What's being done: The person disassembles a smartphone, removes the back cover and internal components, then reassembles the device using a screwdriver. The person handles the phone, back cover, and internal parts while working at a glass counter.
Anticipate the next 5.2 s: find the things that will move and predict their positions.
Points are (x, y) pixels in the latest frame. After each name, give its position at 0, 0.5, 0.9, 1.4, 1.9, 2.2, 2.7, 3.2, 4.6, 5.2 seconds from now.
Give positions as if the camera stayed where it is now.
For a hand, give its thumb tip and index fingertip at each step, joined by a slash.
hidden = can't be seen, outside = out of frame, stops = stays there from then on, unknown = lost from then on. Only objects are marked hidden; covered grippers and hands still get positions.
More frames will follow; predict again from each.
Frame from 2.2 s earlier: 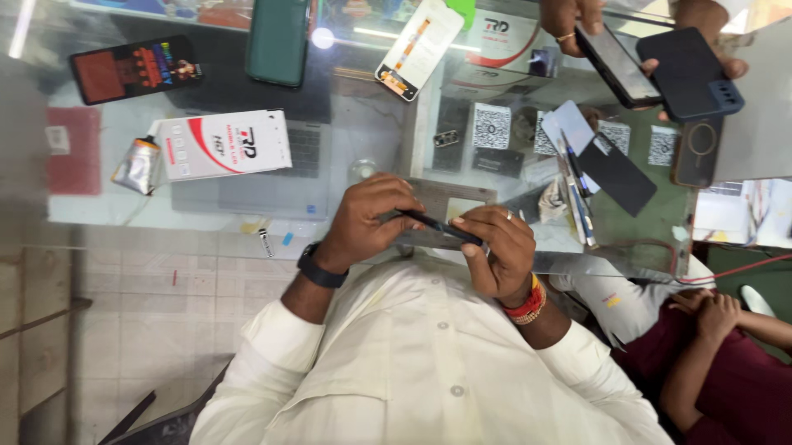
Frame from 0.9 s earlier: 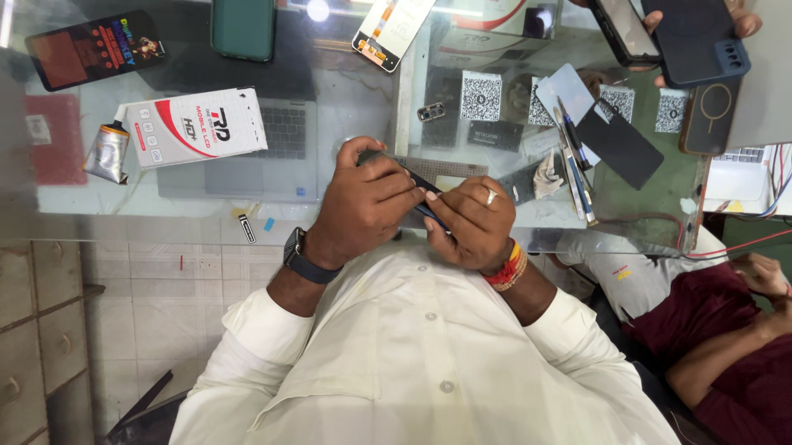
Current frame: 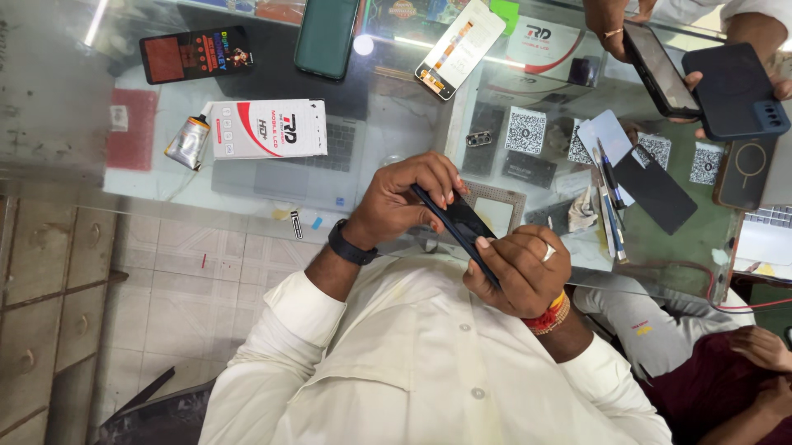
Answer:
dark smartphone with back cover off: (459, 229) (464, 236) (465, 200) (461, 202) (475, 180) (469, 180) (470, 184) (469, 186) (445, 193) (440, 198)
left hand: (443, 232)/(439, 205) (417, 204)/(429, 199) (418, 173)/(482, 137) (464, 237)/(508, 150) (473, 180)/(475, 161) (473, 171)/(477, 151) (480, 174)/(483, 160) (472, 186)/(477, 162) (431, 186)/(430, 174) (427, 192)/(424, 179)
right hand: (471, 250)/(480, 243) (479, 261)/(490, 250) (466, 236)/(482, 233) (472, 221)/(493, 181) (483, 181)/(499, 170) (482, 178)/(498, 169) (489, 180)/(498, 168) (482, 195)/(504, 182) (465, 206)/(476, 184) (476, 214)/(484, 203)

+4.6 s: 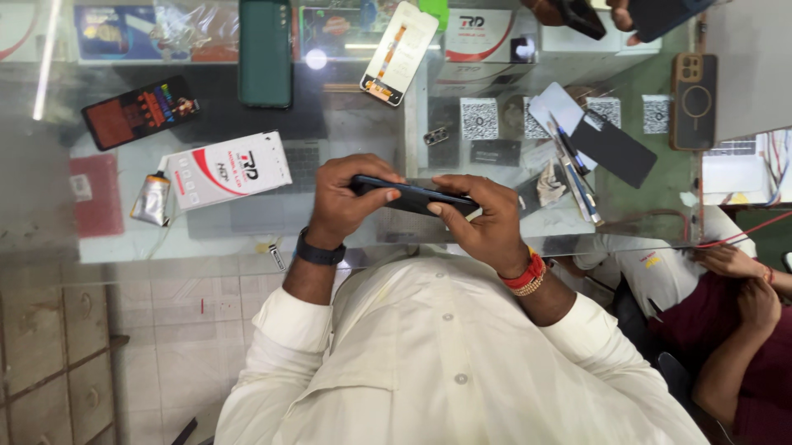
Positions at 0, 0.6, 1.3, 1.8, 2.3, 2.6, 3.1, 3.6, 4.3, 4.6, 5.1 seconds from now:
dark smartphone with back cover off: (413, 195) (411, 201) (378, 203) (436, 221) (446, 216) stops
small black camera lens cover: (436, 136) (436, 136) (436, 136) (436, 136) (436, 136) (436, 136) (436, 136) (435, 138) (495, 148) stops
left hand: (398, 192)/(394, 181) (395, 199)/(389, 187) (361, 210)/(376, 183) (437, 217)/(449, 199) (445, 212)/(450, 193) (442, 238)/(451, 189) (444, 240)/(454, 187) (445, 240)/(462, 199) (449, 241)/(459, 212) (448, 231)/(461, 210) (448, 228)/(460, 211)
right hand: (434, 204)/(440, 182) (447, 209)/(452, 198) (410, 245)/(403, 224) (495, 221)/(510, 186) (478, 242)/(494, 192) (477, 238)/(492, 186) (477, 236)/(486, 188) (445, 142)/(442, 132) (493, 213)/(482, 207) stops

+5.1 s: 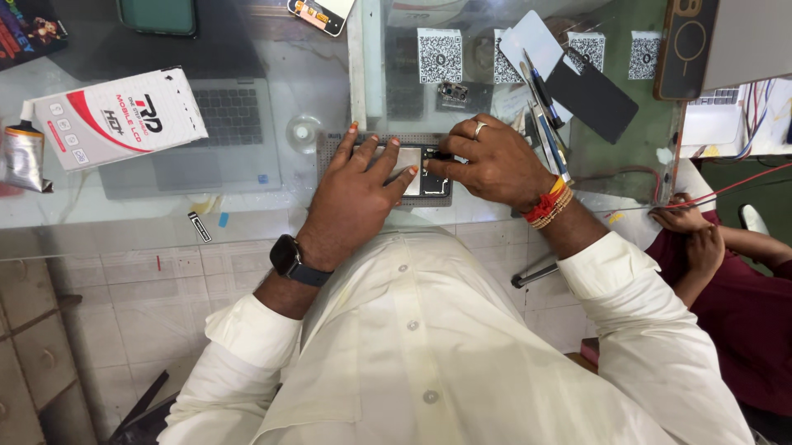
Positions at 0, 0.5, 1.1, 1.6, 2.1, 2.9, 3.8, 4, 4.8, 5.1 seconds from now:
left hand: (397, 189)/(411, 168) (398, 193)/(410, 169) (401, 194)/(411, 171) (400, 192)/(411, 170) (400, 191)/(412, 169) (399, 192)/(412, 171) (404, 207)/(412, 172) (401, 197)/(413, 170) (412, 208)/(415, 166) (409, 211)/(412, 169)
right hand: (449, 168)/(429, 164) (447, 169)/(429, 164) (447, 167)/(429, 163) (448, 175)/(429, 161) (454, 168)/(431, 164) (455, 169)/(429, 164) (451, 172)/(438, 158) (474, 153)/(475, 144) (509, 158)/(513, 154) (488, 163)/(493, 161)

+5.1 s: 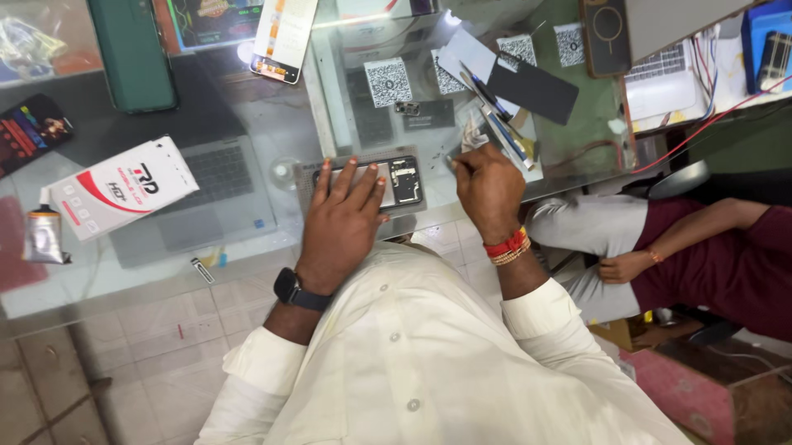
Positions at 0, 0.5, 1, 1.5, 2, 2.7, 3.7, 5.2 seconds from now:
left hand: (389, 218)/(383, 180) (381, 228)/(377, 184) (387, 216)/(387, 210) (396, 222)/(384, 226) (386, 212)/(392, 217) (383, 222)/(389, 224) (380, 219)/(387, 225) (368, 203)/(369, 159)
right hand: (454, 163)/(458, 160) (463, 173)/(468, 173) (398, 224)/(393, 216) (406, 207)/(404, 195) (403, 208)/(401, 200) (390, 228)/(389, 212) (396, 221)/(400, 211) (391, 190)/(389, 178)

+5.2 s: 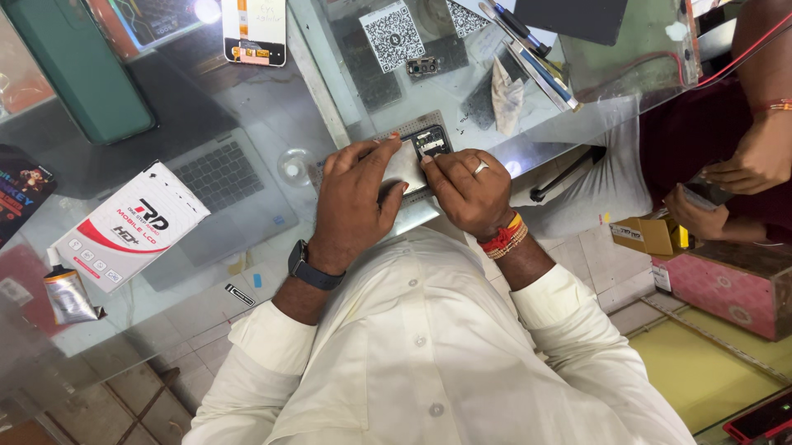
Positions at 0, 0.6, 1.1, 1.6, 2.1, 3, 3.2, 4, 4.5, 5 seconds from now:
blue precision screwdriver: (519, 26) (519, 26) (519, 26) (519, 26) (519, 26) (545, 2) (594, 34) (571, 111) (528, 59) (523, 56)
left hand: (403, 186)/(397, 139) (403, 185)/(399, 140) (408, 181)/(410, 150) (408, 180)/(415, 151) (418, 189)/(424, 154) (435, 193)/(428, 151) (431, 191)/(419, 153) (410, 209)/(393, 170) stops
right hand: (428, 169)/(425, 158) (429, 170)/(423, 158) (430, 173)/(423, 154) (456, 164)/(441, 154) (525, 145)/(527, 137) (555, 24)/(567, 17) (608, 45)/(621, 32) (547, 114)/(602, 79) (511, 69)/(566, 17) (507, 71)/(559, 18)

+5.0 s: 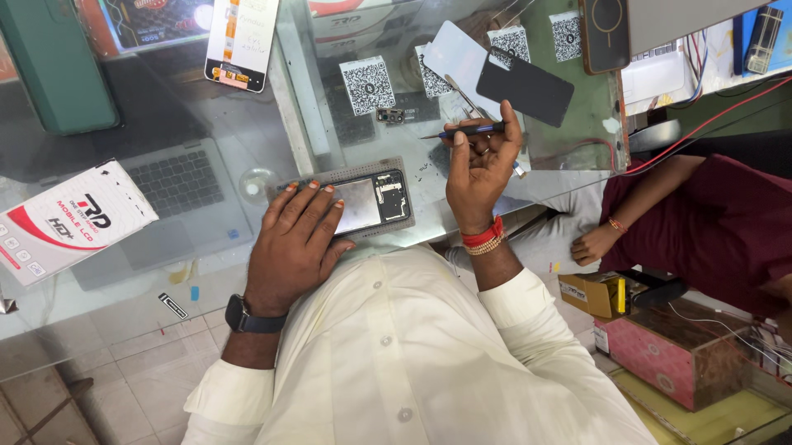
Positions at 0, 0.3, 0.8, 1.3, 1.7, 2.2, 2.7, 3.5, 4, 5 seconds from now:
blue precision screwdriver: (468, 130) (467, 131) (446, 177) (426, 188) (424, 186) (424, 186) (420, 194) (382, 203) (377, 203) hidden
left hand: (354, 245)/(341, 204) (354, 244)/(339, 203) (360, 251)/(352, 215) (373, 248)/(366, 214) (374, 248)/(365, 212) (374, 247)/(365, 214) (374, 248)/(366, 214) (372, 245)/(368, 212) (371, 241)/(366, 212) (359, 234)/(365, 209)
right hand: (459, 137)/(504, 103) (459, 138)/(506, 105) (438, 181)/(481, 147) (422, 192)/(457, 156) (421, 190)/(455, 155) (421, 191)/(456, 156) (416, 197)/(446, 164) (384, 217)/(388, 192) (379, 212)/(382, 186) (391, 204)/(379, 178)

